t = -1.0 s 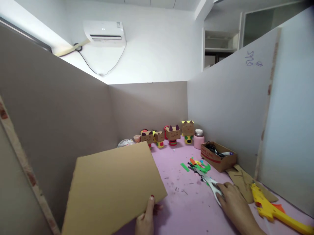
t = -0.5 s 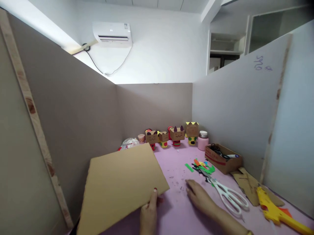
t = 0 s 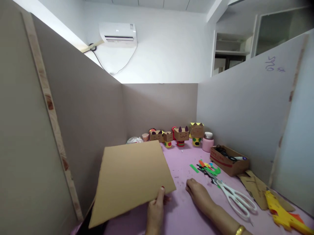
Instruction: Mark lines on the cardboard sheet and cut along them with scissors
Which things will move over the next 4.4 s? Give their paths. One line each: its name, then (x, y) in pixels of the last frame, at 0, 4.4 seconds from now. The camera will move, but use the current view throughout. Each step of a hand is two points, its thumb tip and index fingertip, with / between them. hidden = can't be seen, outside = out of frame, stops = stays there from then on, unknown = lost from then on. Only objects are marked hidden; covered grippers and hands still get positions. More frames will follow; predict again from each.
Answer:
large brown cardboard sheet: (132, 180) (199, 187)
left hand: (163, 187)/(169, 201) (131, 175)/(134, 174)
right hand: (189, 188)/(186, 192) (222, 194)/(214, 192)

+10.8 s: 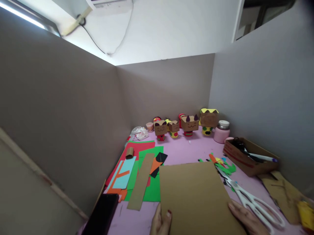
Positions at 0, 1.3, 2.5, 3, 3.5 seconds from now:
large brown cardboard sheet: (196, 199) (189, 201) (188, 198) stops
left hand: (169, 209)/(169, 194) (173, 203)/(173, 183) (176, 202)/(177, 185) (176, 201)/(178, 185) (169, 194)/(159, 178)

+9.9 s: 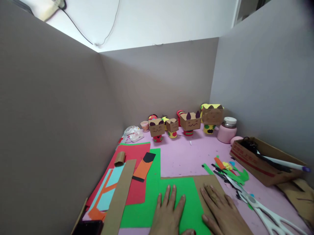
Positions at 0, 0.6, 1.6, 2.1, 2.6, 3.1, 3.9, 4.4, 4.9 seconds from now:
left hand: outside/(185, 196) (188, 232)/(181, 196) (187, 230)/(181, 194) (185, 229)/(180, 194) (186, 230)/(179, 195) (186, 225)/(178, 192) (186, 227)/(180, 193) (185, 229)/(180, 193) (188, 226)/(181, 193)
right hand: (202, 215)/(201, 193) (202, 214)/(200, 191) (202, 213)/(200, 190) (202, 212)/(200, 190) (202, 214)/(199, 191) (202, 212)/(199, 189) (200, 230)/(189, 199) (199, 230)/(189, 200) outside/(192, 199)

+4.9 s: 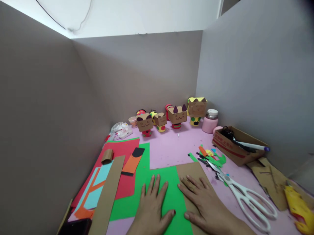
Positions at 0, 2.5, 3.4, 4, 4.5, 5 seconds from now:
long cardboard strip: (109, 193) (109, 193) (109, 193) (115, 188) (116, 178) (186, 187)
left hand: (174, 211)/(169, 183) (167, 220)/(160, 194) (173, 225)/(175, 219) (112, 216)/(109, 200) (96, 217)/(100, 197) (166, 216)/(162, 193)

